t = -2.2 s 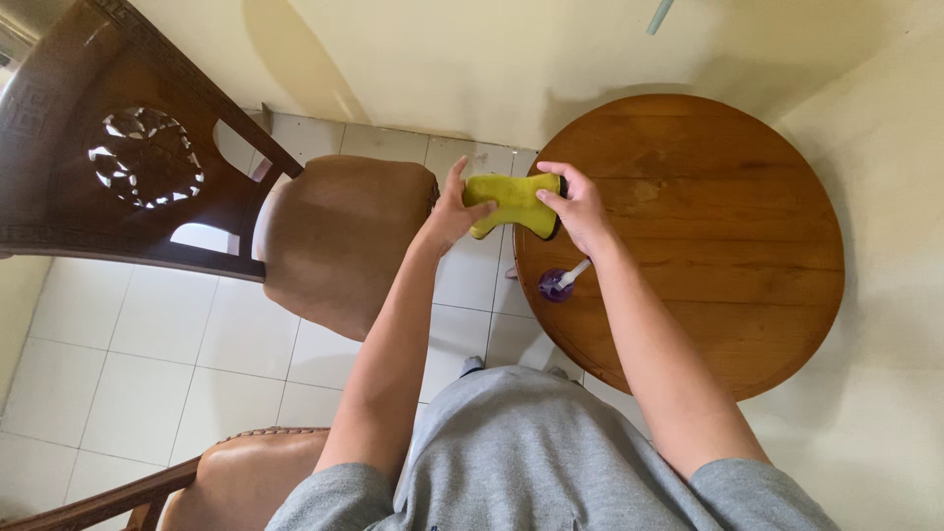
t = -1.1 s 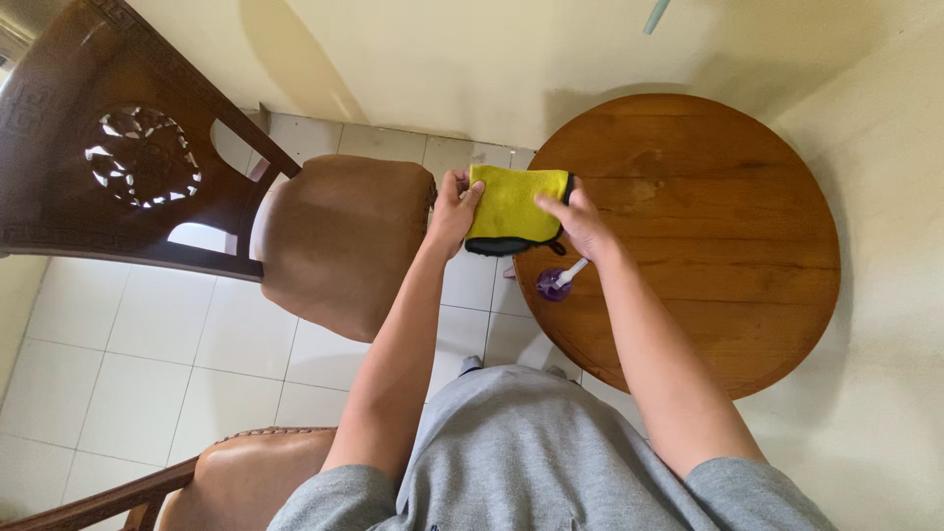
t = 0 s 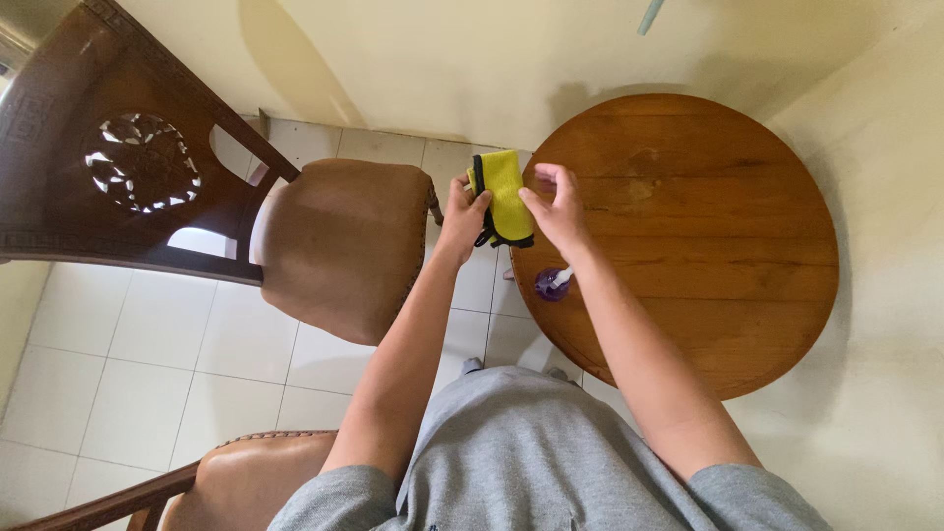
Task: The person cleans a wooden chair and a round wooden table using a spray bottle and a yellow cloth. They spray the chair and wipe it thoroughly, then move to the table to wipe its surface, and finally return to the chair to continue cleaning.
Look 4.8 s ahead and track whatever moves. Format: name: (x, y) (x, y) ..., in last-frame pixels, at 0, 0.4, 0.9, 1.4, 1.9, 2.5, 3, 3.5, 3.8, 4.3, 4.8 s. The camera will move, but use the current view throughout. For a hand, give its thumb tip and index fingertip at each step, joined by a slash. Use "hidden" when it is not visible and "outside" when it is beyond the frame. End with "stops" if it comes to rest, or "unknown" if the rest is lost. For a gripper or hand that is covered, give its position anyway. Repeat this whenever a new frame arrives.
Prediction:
yellow cloth with black trim: (503, 198) (556, 225) (604, 268) (625, 287) (614, 283) (581, 292) (461, 257) (441, 171) (413, 136) (390, 140) (369, 102)
purple spray bottle with white head: (553, 282) (553, 282) (586, 288) (614, 294) (650, 282) (605, 305) (361, 321) (368, 207) (416, 159) (426, 148) (410, 107)
left hand: (487, 190)/(477, 174) (535, 224)/(531, 209) (587, 291)/(568, 254) (572, 303)/(569, 268) (596, 297)/(588, 254) (575, 305)/(564, 286) (426, 262)/(418, 240) (381, 204)/(381, 188) (395, 177)/(394, 172) (408, 175)/(409, 174) (406, 164)/(387, 156)
right hand: (527, 190)/(540, 169) (562, 228)/(565, 225) (610, 265)/(607, 259) (627, 288)/(631, 286) (614, 288)/(616, 288) (578, 284)/(569, 277) (457, 244)/(443, 238) (434, 171)/(421, 157) (415, 144)/(402, 121) (397, 144)/(378, 137) (391, 126)/(359, 86)

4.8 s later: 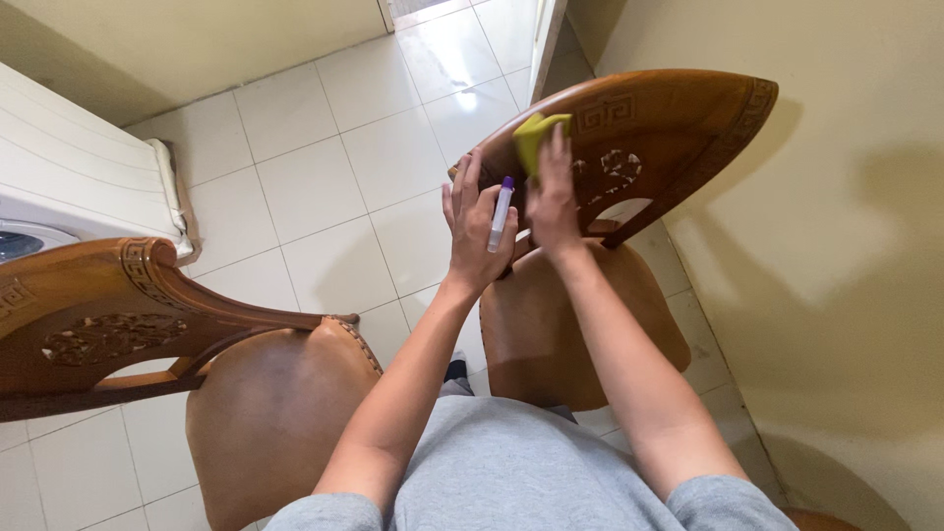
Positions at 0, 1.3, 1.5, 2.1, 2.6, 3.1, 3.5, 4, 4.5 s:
yellow cloth with black trim: (537, 142) (539, 178) (519, 198) (526, 194) (530, 191) (524, 188) (502, 168) (495, 155) (499, 169)
purple spray bottle with white head: (500, 224) (490, 241) (489, 242) (489, 246) (495, 244) (493, 243) (489, 240) (485, 230) (476, 224)
left hand: (508, 213)/(504, 192) (495, 221)/(492, 207) (495, 223)/(492, 209) (496, 228)/(492, 204) (500, 230)/(492, 207) (493, 214)/(492, 202) (495, 217)/(491, 198) (497, 210)/(489, 190) (487, 203)/(484, 184)
right hand: (534, 173)/(542, 125) (510, 200)/(536, 167) (498, 220)/(504, 197) (508, 222)/(513, 193) (514, 224)/(523, 180) (519, 224)/(535, 165) (484, 209)/(509, 142) (479, 202)/(505, 141) (484, 197)/(508, 165)

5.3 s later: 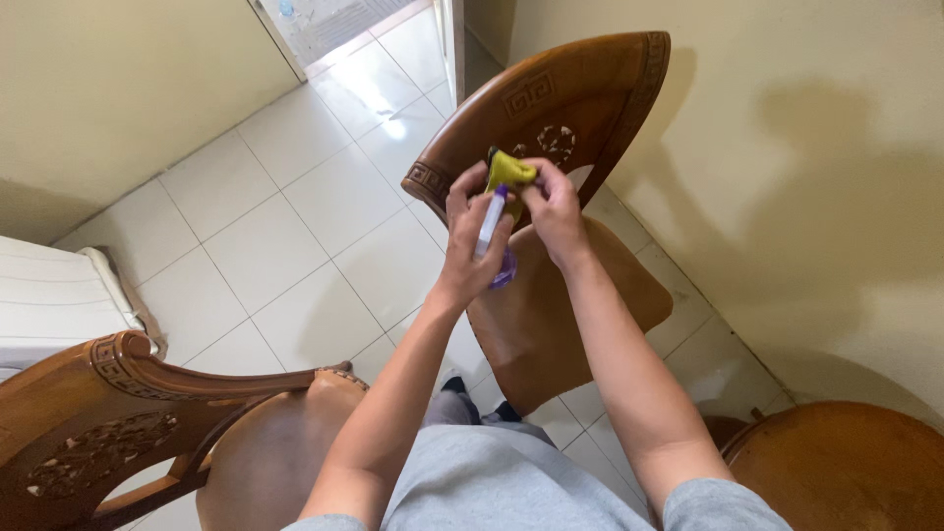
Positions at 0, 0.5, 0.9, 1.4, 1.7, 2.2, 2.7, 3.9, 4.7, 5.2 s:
yellow cloth with black trim: (509, 174) (470, 54) outside outside outside outside (575, 21) (692, 92) (734, 110) (736, 100)
purple spray bottle with white head: (496, 240) (455, 154) (415, 58) (446, 33) (456, 11) outside (522, 6) (638, 77) (670, 99) (674, 87)
carved wooden chair with brown seat: (543, 192) (543, 192) (543, 192) (543, 192) (539, 162) (549, 149) (553, 157) (613, 177) (649, 173) (645, 162)
left hand: (505, 221)/(505, 197) (464, 97)/(473, 88) (454, 9)/(467, 10) (483, 14)/(491, 14) (490, 2)/(500, 1) outside/(530, 7) (547, 16)/(553, 25) (655, 84)/(666, 99) (702, 108)/(709, 117) (706, 97)/(712, 107)
right hand: (519, 183)/(510, 170) (482, 68)/(482, 49) (504, 18)/(516, 1) (515, 46)/(537, 13) (518, 53)/(556, 33) (502, 52)/(572, 26) (521, 70)/(586, 56) (632, 136)/(701, 114) (719, 188)/(792, 152) (716, 181)/(782, 168)

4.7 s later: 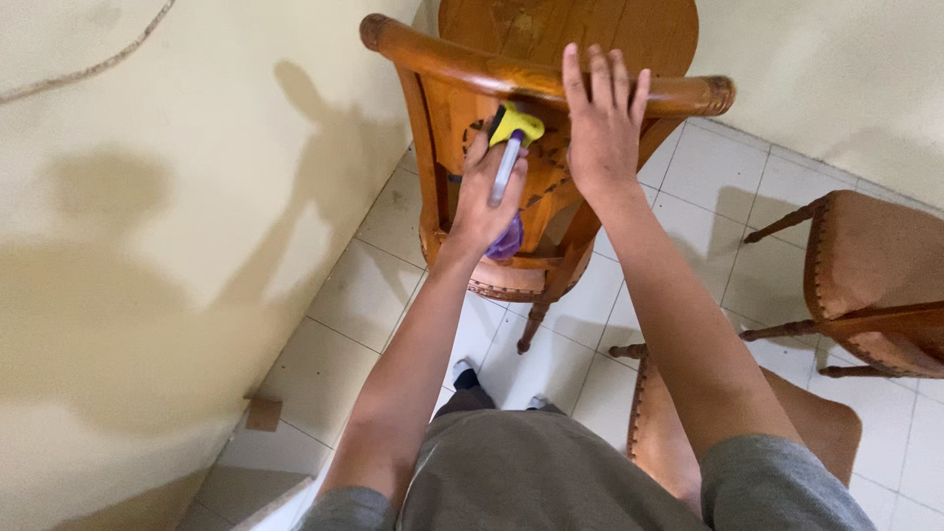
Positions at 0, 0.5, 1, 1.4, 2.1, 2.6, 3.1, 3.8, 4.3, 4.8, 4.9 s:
yellow cloth with black trim: (515, 127) (522, 124) (518, 129) (513, 139) (517, 136) (509, 134) (516, 124) (493, 135) (501, 150) (492, 142) (486, 142)
purple spray bottle with white head: (504, 207) (500, 205) (500, 208) (494, 220) (499, 218) (487, 214) (485, 203) (477, 207) (483, 211) (490, 202) (488, 202)
carved wooden chair with brown seat: (531, 207) (521, 217) (521, 223) (518, 228) (515, 241) (510, 246) (496, 262) (488, 261) (491, 241) stops
left hand: (521, 162)/(521, 152) (524, 159)/(525, 150) (522, 164)/(523, 155) (517, 175)/(516, 163) (525, 171)/(523, 166) (514, 170)/(513, 161) (518, 161)/(515, 158) (497, 163)/(498, 157) (505, 175)/(504, 169) (507, 168)/(504, 157) (505, 167)/(498, 150)
right hand: (595, 113)/(571, 44) (576, 121)/(594, 47) (579, 98)/(588, 47) (580, 88)/(588, 36) (583, 87)/(590, 36) (593, 86)/(601, 34) (584, 89)/(585, 39) (560, 150)/(572, 104) (533, 192)/(547, 134) (503, 183)/(509, 156) (504, 184)/(507, 154)

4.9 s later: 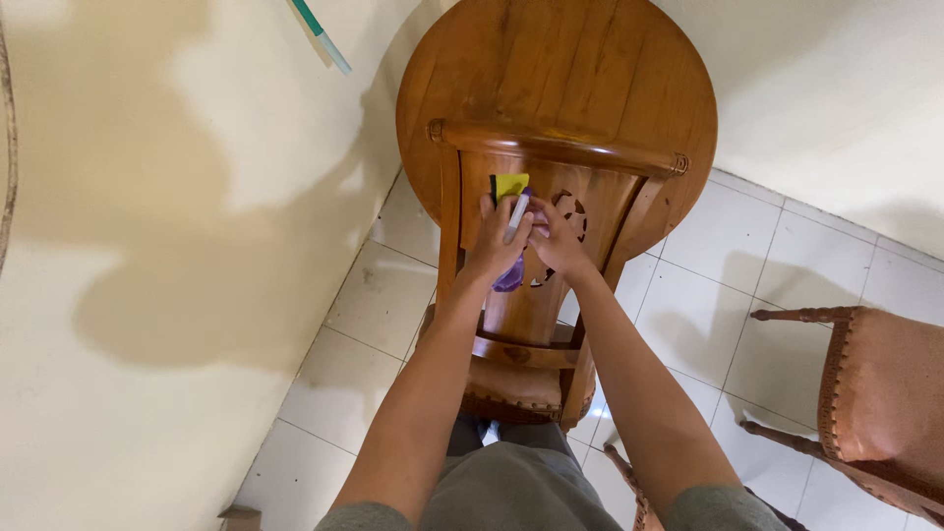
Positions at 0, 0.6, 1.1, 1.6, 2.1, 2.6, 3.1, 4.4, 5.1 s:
yellow cloth with black trim: (509, 189) (499, 185) (523, 200) (505, 199) (518, 196) (517, 195) (527, 197) (568, 197) (502, 201)
purple spray bottle with white head: (510, 251) (508, 252) (538, 256) (544, 271) (545, 278) (545, 281) (540, 275) (500, 272) (494, 274)
left hand: (529, 215)/(520, 197) (525, 211)/(514, 193) (548, 258)/(535, 202) (510, 205)/(495, 182) (512, 201)/(508, 183) (510, 193)/(509, 176) (509, 195)/(513, 183) (515, 244)/(506, 218) (510, 255)/(502, 222)
right hand: (526, 230)/(527, 198) (512, 251)/(523, 201) (530, 234)/(537, 209) (538, 236)/(528, 227) (531, 239)/(520, 237) (536, 236)/(525, 230) (531, 236)/(521, 227) (551, 214)/(585, 187) (512, 244)/(506, 207)

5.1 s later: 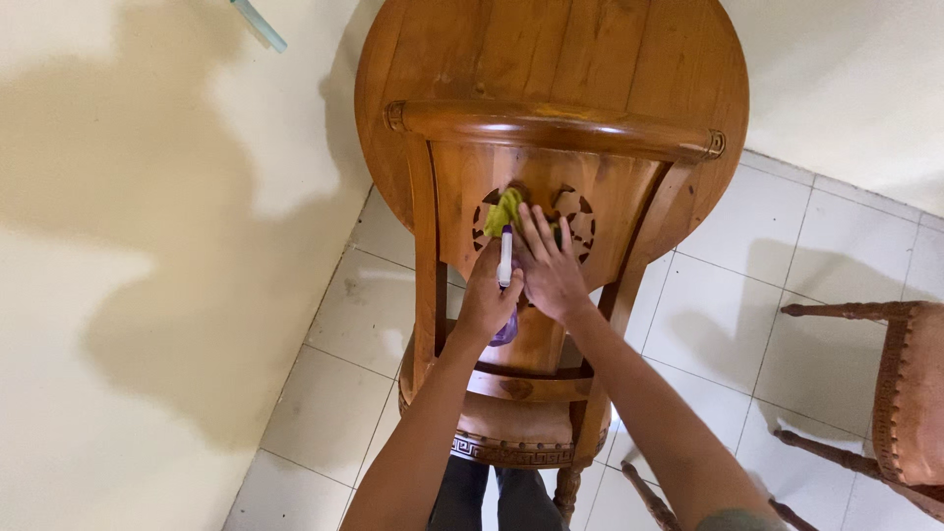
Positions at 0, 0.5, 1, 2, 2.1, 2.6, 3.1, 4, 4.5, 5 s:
yellow cloth with black trim: (506, 211) (513, 210) (542, 200) (529, 214) (517, 212) (544, 194) (554, 213) (541, 221) (559, 209) (566, 200)
purple spray bottle with white head: (503, 294) (498, 294) (495, 300) (497, 304) (498, 304) (497, 304) (498, 304) (499, 302) (513, 278) (534, 269)
left hand: (519, 271)/(508, 235) (512, 268)/(497, 234) (512, 274)/(495, 236) (514, 281)/(497, 240) (514, 280)/(499, 240) (513, 280)/(500, 239) (514, 279)/(498, 237) (515, 282)/(498, 239) (525, 276)/(509, 240) (547, 278)/(534, 231)
right hand: (520, 258)/(511, 217) (549, 254)/(522, 212) (558, 244)/(552, 195) (545, 266)/(537, 211) (531, 257)/(523, 210) (549, 228)/(551, 181) (543, 242)/(564, 202) (539, 262)/(553, 213) (552, 244)/(577, 209) (570, 234)/(582, 191)

